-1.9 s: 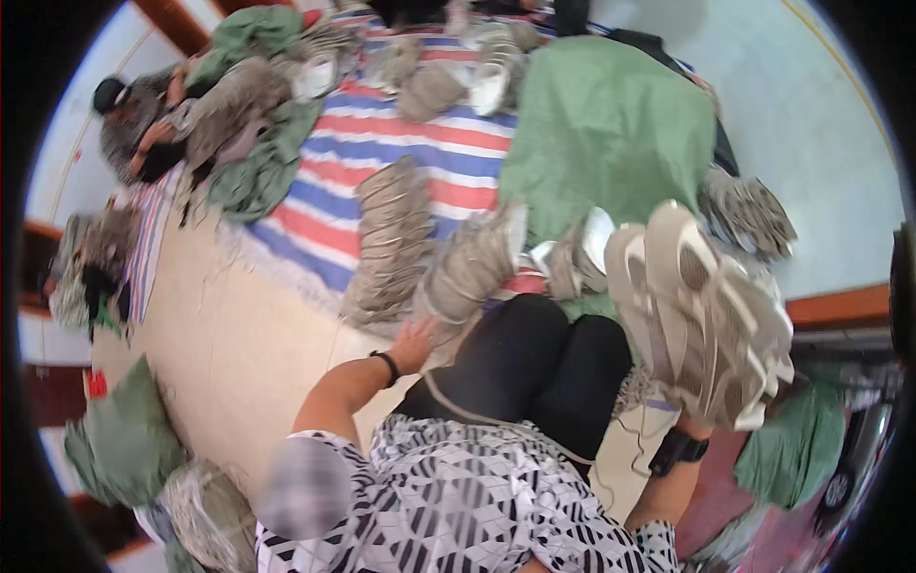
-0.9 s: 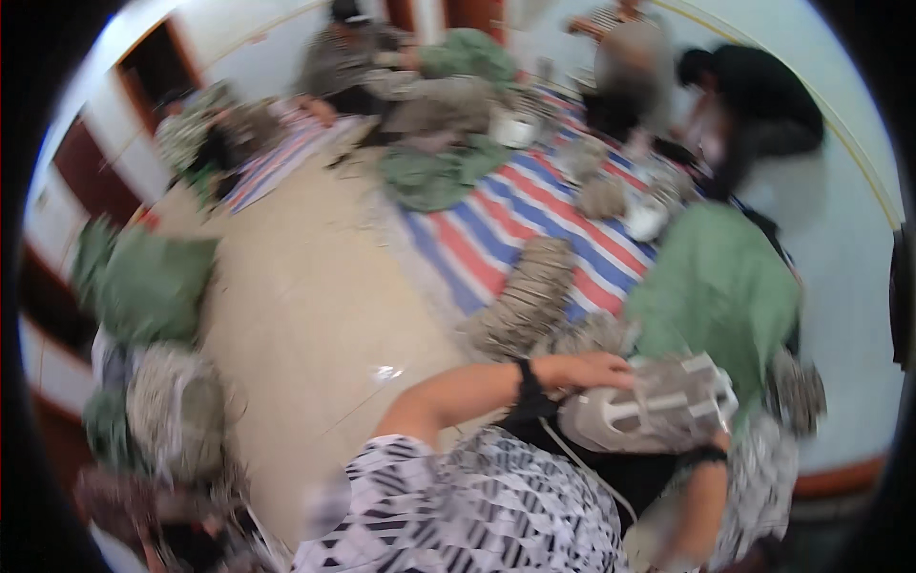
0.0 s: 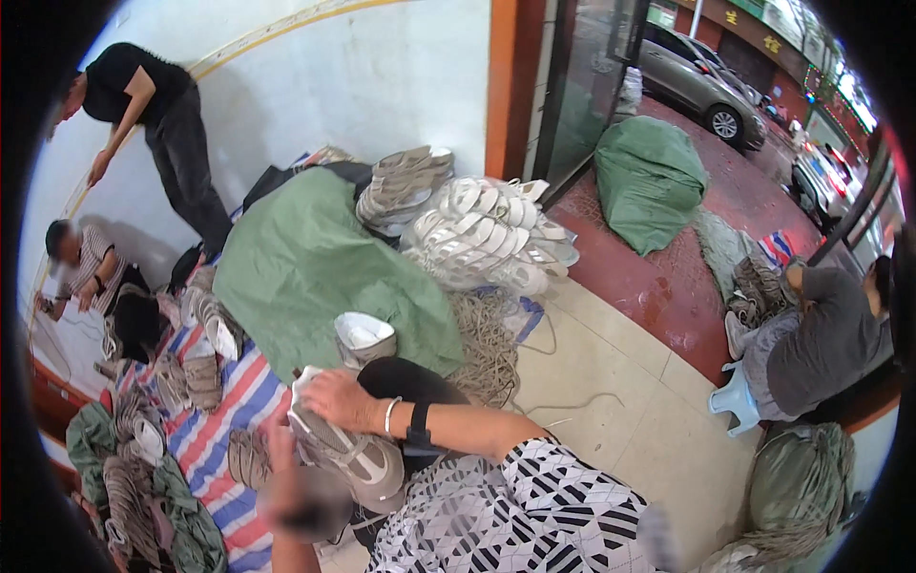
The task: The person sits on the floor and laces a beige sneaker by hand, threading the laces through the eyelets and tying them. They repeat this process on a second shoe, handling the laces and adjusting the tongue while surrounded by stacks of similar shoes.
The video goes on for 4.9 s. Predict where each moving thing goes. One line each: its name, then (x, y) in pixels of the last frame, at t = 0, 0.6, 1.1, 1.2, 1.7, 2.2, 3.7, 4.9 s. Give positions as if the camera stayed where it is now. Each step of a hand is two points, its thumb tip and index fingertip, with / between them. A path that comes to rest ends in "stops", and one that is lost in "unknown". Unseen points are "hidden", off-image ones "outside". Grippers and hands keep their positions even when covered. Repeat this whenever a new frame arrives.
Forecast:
beige sneaker upper stack: (348, 447) (345, 427) (359, 445) (360, 448) (360, 448) (363, 443) (350, 443) (359, 440)
beige shoelace: hidden hidden hidden hidden hidden hidden (402, 439) (371, 440)
left hand: (289, 432)/(286, 419) (305, 399)/(299, 385) (316, 415)/(305, 397) (312, 416)/(295, 397) (352, 433)/(308, 413) (366, 444)/(314, 417) (355, 494)/(361, 500) (362, 449)/(347, 452)
right hand: (313, 408)/(306, 393) (342, 389)/(342, 379) (323, 400)/(331, 386) (320, 404)/(328, 389) (335, 407)/(333, 386) (339, 408)/(319, 383) (468, 328)/(466, 313) (377, 434)/(374, 433)

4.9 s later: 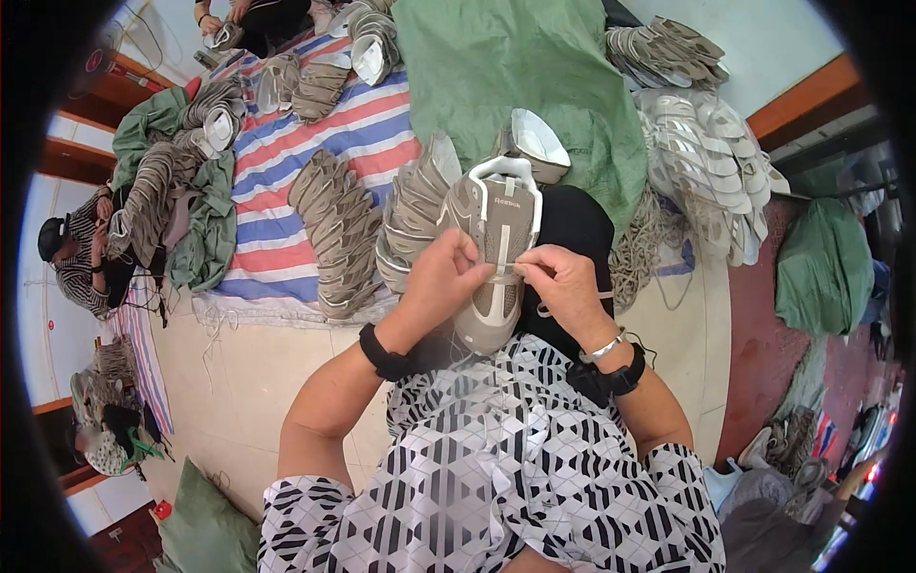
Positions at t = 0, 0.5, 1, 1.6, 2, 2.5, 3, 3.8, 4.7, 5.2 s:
beige shoelace: (508, 268) (505, 271) (505, 276) (503, 275) (505, 274) (501, 266) (497, 272) (497, 273) (500, 278) (546, 309)
left hand: (488, 269)/(468, 260) (490, 267)/(469, 257) (490, 267)/(472, 256) (488, 267)/(471, 257) (492, 267)/(470, 255) (487, 266)/(469, 253) (479, 271)/(469, 258) (476, 277)/(481, 266) (439, 252)/(450, 274) (98, 304)/(87, 298)
right hand: (523, 268)/(520, 263) (522, 273)/(525, 271) (522, 272)/(522, 271) (516, 270)/(513, 271) (519, 268)/(517, 268) (505, 268)/(502, 268) (512, 268)/(513, 268) (515, 279)/(504, 276) (571, 292)/(555, 292) (841, 333)/(843, 317)

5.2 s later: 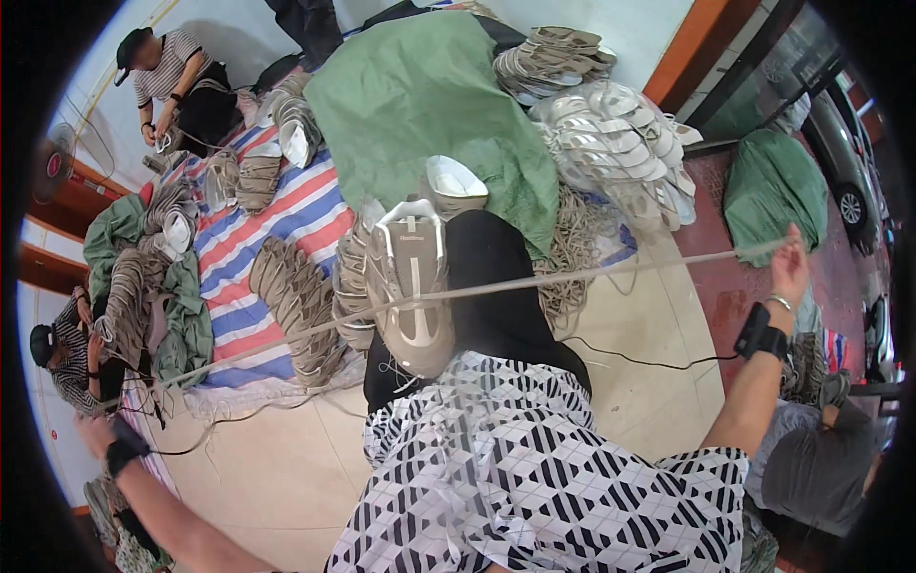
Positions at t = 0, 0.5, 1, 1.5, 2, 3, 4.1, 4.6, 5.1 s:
beige shoelace: (418, 299) (414, 301) (432, 301) (444, 312) (452, 314) (438, 308) (448, 289) (438, 296) (421, 297)
left hand: (98, 394)/(87, 389) (89, 481)/(85, 478) (414, 272)/(422, 270) (436, 295)/(428, 297) (443, 300)/(434, 298) (422, 297)/(413, 300) (407, 318)/(402, 321) (405, 309)/(399, 317) (406, 304)/(402, 315)
right hand: (797, 240)/(793, 225) (780, 347)/(780, 337) (459, 277)/(460, 278) (454, 301)/(459, 306) (447, 302)/(445, 310) (449, 296)/(451, 295) (637, 211)/(628, 210) (554, 298)/(556, 313) (415, 271)/(412, 285)

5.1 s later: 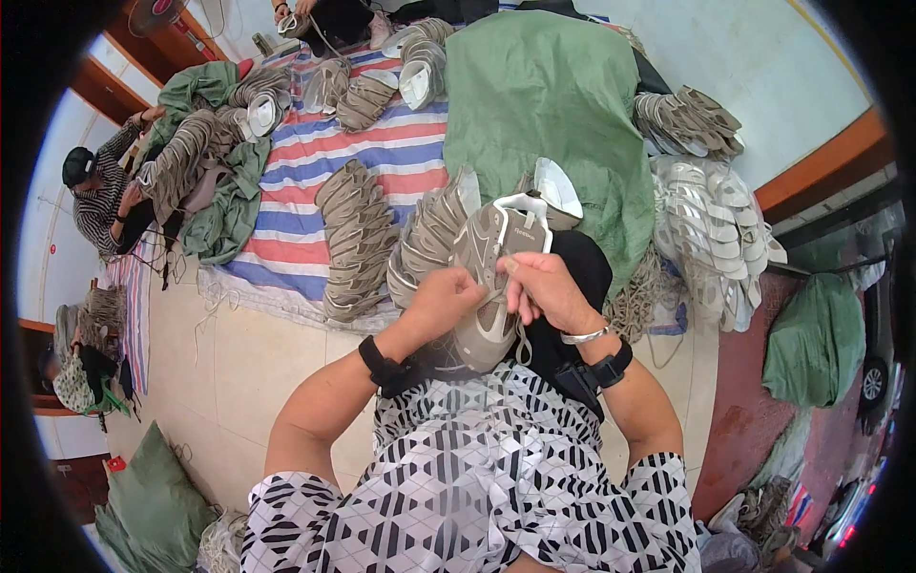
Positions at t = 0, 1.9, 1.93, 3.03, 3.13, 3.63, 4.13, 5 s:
beige shoelace: (499, 292) (518, 324) (517, 323) (511, 287) (514, 290) (532, 293) (529, 286) (551, 273)
left hand: (481, 291)/(471, 299) (481, 300)/(480, 285) (483, 299)/(481, 284) (487, 230)/(495, 244) (496, 249)/(501, 253) (510, 281)/(506, 272) (521, 247)/(523, 249) (479, 294)/(506, 273)
right hand: (508, 266)/(497, 277) (495, 289)/(497, 288) (494, 287)/(496, 283) (513, 231)/(510, 241) (511, 230)/(508, 242) (565, 193)/(550, 197) (542, 231)/(522, 227) (835, 183)/(830, 171)

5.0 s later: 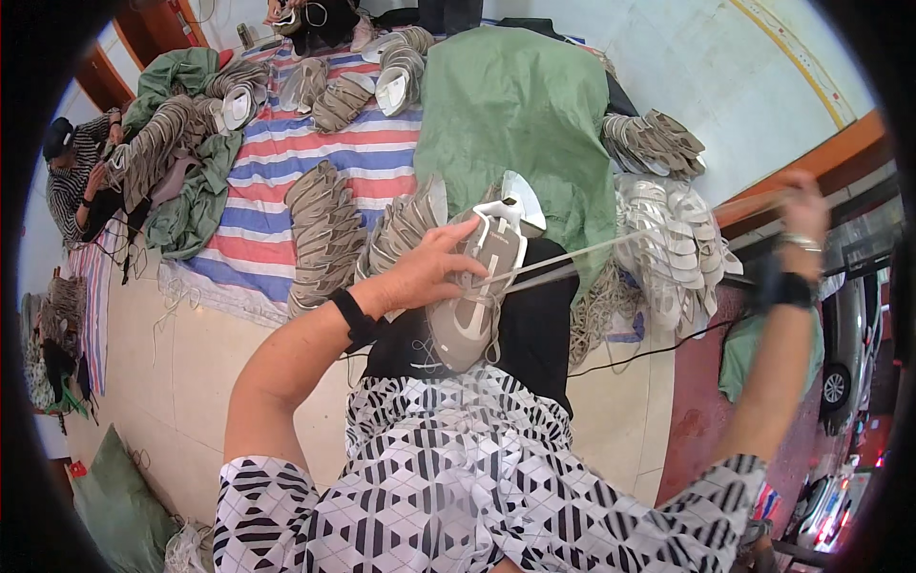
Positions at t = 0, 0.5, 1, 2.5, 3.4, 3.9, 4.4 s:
beige shoelace: (518, 279) (600, 281) (507, 297) (514, 245) (481, 291) (489, 284) (509, 244)
left hand: (454, 295)/(482, 275) (568, 281)/(561, 296) (496, 269)/(495, 263) (474, 311)/(483, 281) (456, 304)/(464, 285) (457, 323)/(464, 302) (461, 334)/(459, 330)

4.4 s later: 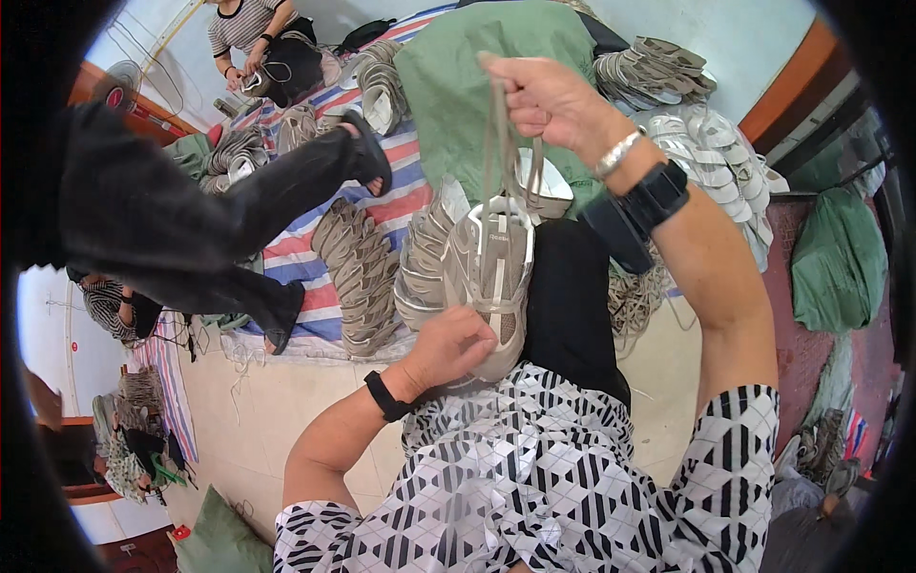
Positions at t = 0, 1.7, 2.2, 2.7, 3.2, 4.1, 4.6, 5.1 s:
beige sneaker upper stack: (490, 289) (496, 283) (496, 283) (496, 286) (506, 281) (489, 288) (491, 290) (501, 290)
beige shoelace: (498, 251) (499, 302) (499, 293) (496, 298) (499, 295) (498, 299) stops
left hand: (490, 345)/(487, 341) (192, 416)/(192, 419) (427, 244)/(430, 240) (458, 301)/(461, 315) (470, 285)/(472, 300) (465, 287)/(463, 307) (468, 287)/(464, 299) (482, 278)/(486, 268)
right hand: (485, 67)/(508, 93) (736, 397)/(734, 406) (599, 208)/(593, 207) (550, 277)/(545, 264) (563, 255)/(557, 248) (533, 293)/(540, 291) (525, 297)/(528, 293) (537, 296)/(530, 287)

